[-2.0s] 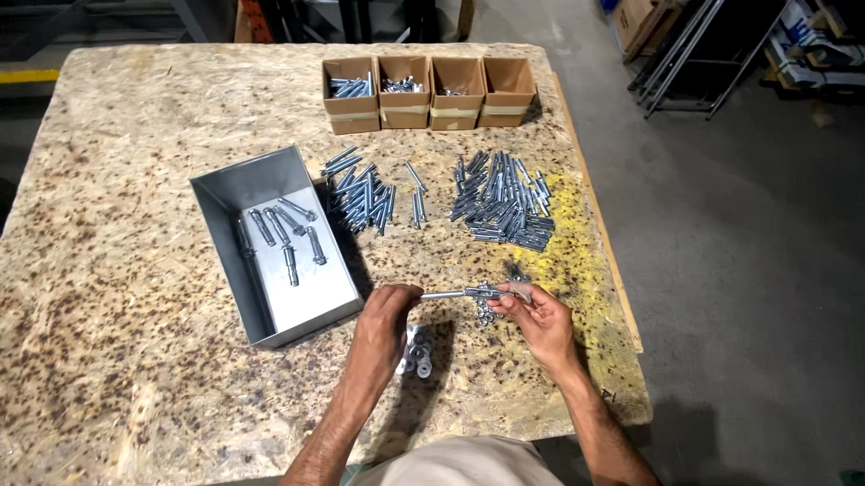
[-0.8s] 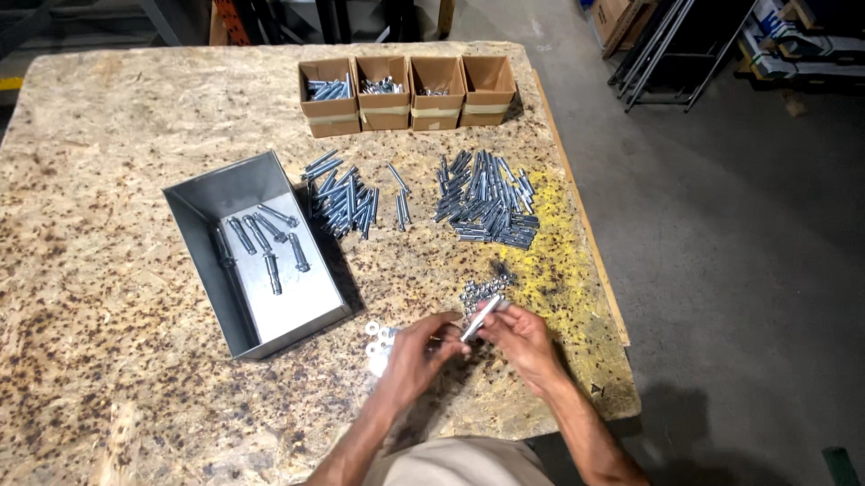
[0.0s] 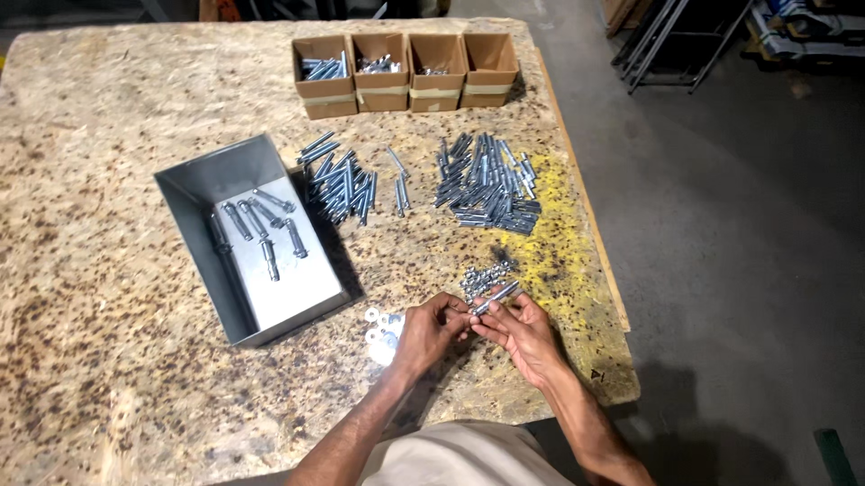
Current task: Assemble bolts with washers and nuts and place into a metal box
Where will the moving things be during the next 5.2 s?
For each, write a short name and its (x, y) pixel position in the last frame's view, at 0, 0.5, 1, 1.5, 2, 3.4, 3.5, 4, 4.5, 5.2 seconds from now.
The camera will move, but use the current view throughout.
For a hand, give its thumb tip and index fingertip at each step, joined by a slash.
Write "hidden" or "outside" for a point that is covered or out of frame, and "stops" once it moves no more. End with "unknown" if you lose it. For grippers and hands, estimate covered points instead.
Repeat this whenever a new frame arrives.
metal anchor sleeve: (497, 298) (482, 306) (463, 316) (469, 300) (530, 287) (475, 300) (474, 303) (465, 301) (465, 305) (455, 284)
steel bolt: (492, 302) (478, 311) (462, 320) (469, 300) (532, 283) (471, 299) (469, 299) (461, 300) (461, 305) (450, 284)
flat washer: (372, 315) (397, 309) (427, 302) (463, 293) (532, 279) (468, 299) (466, 298) (455, 297) (457, 305) (427, 283)
small hex nut: hidden hidden hidden hidden hidden (463, 298) (461, 297) (453, 296) (452, 303) (424, 282)
left hand: (472, 323)/(468, 316) (361, 323)/(374, 319) (407, 306)/(408, 300) (454, 306)/(460, 303) (449, 289)/(460, 274) (458, 299)/(463, 292) (456, 303)/(467, 298) (448, 312)/(456, 310) (441, 312)/(445, 308) (420, 287)/(422, 275)
right hand: (490, 302)/(491, 290) (477, 311)/(478, 296) (461, 323)/(457, 302) (473, 323)/(464, 307) (520, 308)/(517, 286) (475, 310)/(468, 300) (476, 310)/(469, 301) (474, 311)/(466, 301) (468, 314)/(459, 305) (484, 298)/(481, 281)

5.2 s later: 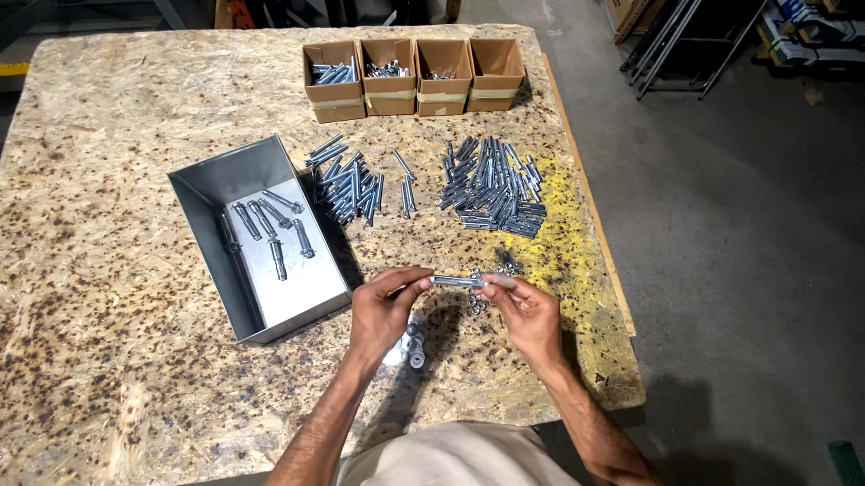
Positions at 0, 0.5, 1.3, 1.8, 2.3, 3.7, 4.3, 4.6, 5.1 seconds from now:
metal anchor sleeve: (461, 281) (468, 281) (472, 280) (456, 301) hidden (252, 253) stops
steel bolt: (456, 281) (463, 281) (466, 280) (450, 302) hidden (252, 257) stops
left hand: (426, 284)/(428, 272) (438, 287)/(438, 274) (441, 288)/(442, 273) (436, 309)/(441, 300) (258, 256)/(250, 261) (449, 340)/(450, 339) (439, 334)/(442, 326) (437, 329)/(441, 323) (442, 307)/(431, 285)
right hand: (489, 295)/(487, 279) (501, 286)/(500, 272) (503, 287)/(504, 271) (480, 304)/(477, 289) (511, 288)/(506, 270) (470, 333)/(464, 328) (482, 241)/(483, 226) (485, 244)/(481, 233) (458, 283)/(455, 274)

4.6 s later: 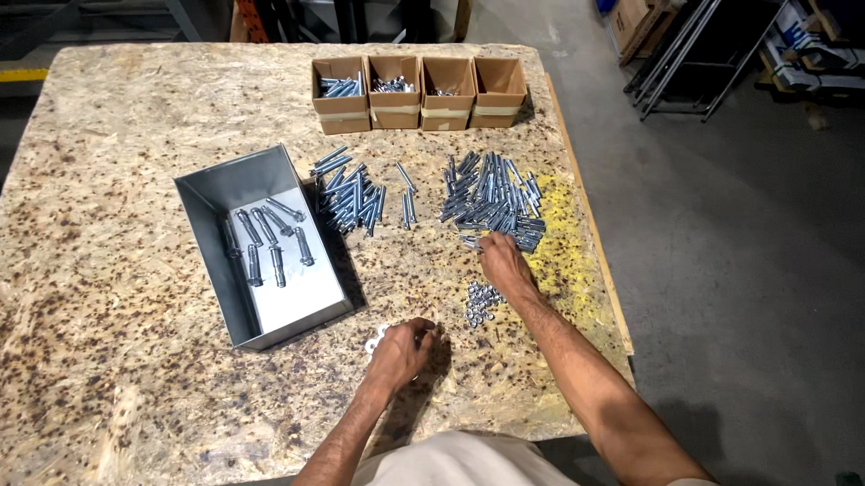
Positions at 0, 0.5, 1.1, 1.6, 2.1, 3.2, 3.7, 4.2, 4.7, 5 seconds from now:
metal anchor sleeve: hidden (449, 290) (492, 303) (488, 309) (479, 314) (489, 325) (478, 318) (488, 318) (476, 311) (478, 311)
open metal box: (262, 248) (262, 248) (262, 248) (262, 248) (249, 243) stops
left hand: (431, 341)/(436, 334) (436, 318)/(427, 296) (439, 276)/(443, 277) (391, 261)/(378, 234) (361, 246)/(334, 221) (355, 194)/(328, 186) (365, 212)/(345, 194) (380, 220)/(365, 197) (377, 231)/(370, 210) (378, 227)/(368, 220)
right hand: (483, 257)/(480, 246) (453, 295)/(450, 286) (495, 302)/(495, 292) (492, 310)/(490, 299) (483, 316)/(482, 303) (491, 324)/(490, 314) (482, 317)/(482, 306) (489, 318)/(490, 305) (479, 314)/(484, 292) (483, 314)/(488, 294)

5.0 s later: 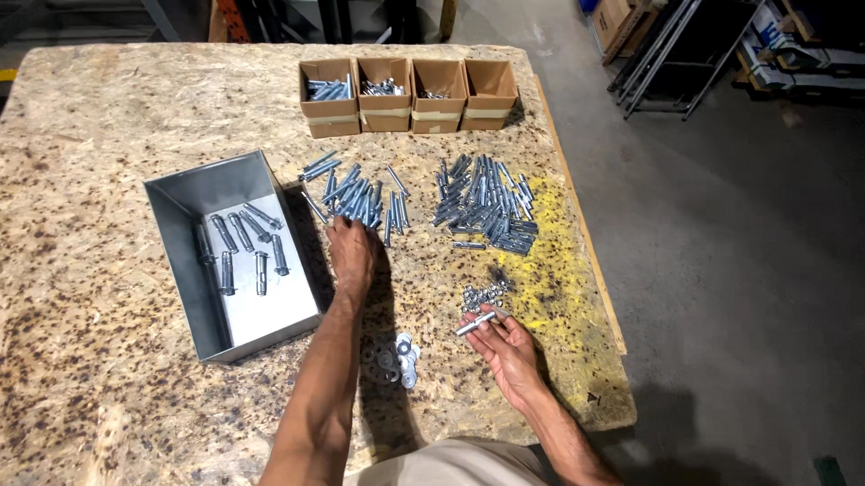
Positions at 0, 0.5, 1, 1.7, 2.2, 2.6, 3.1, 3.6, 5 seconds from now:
metal anchor sleeve: (474, 323) (476, 322) (482, 311) (484, 310) (485, 303) (483, 305) (476, 310) (463, 317) (473, 325)
steel bolt: hidden (351, 245) (402, 293) (419, 306) (444, 323) (443, 324) (443, 325) (444, 331) (416, 323)
left hand: (370, 237)/(358, 229) (362, 240)/(363, 237) (389, 317)/(392, 312) (401, 326)/(404, 319) (423, 337)/(425, 330) (423, 338)/(425, 330) (428, 338)/(429, 329) (442, 343)/(438, 327) (400, 314)/(403, 299)
right hand: (480, 326)/(484, 305) (481, 323)/(486, 303) (489, 313)/(492, 294) (489, 315)/(489, 290) (494, 309)/(499, 291) (487, 312)/(501, 294) (478, 317)/(492, 297) (462, 329)/(475, 305) (484, 317)/(487, 296)

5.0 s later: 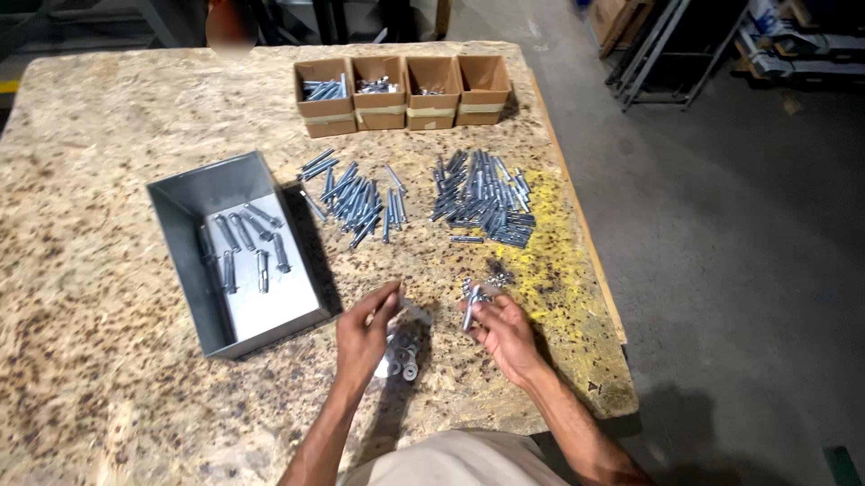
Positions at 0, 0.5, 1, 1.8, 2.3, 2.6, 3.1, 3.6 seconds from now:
metal anchor sleeve: (470, 311) (447, 330) (469, 303) (486, 307) (509, 317) (499, 315) (489, 315) (486, 318)
steel bolt: (414, 309) (440, 289) (473, 300) (486, 307) (509, 317) (499, 315) (489, 315) (486, 318)
left hand: (397, 301)/(400, 287) (431, 264)/(439, 252) (449, 299)/(478, 291) (396, 309)/(401, 291) (462, 290)/(480, 276) (449, 289)/(462, 279) (389, 343)/(395, 340) (411, 343)/(400, 331)
right hand: (480, 303)/(484, 283) (447, 330)/(443, 305) (453, 315)/(462, 283) (501, 314)/(494, 301) (522, 327)/(510, 314) (512, 324)/(502, 304) (503, 321)/(491, 304) (496, 321)/(484, 305)

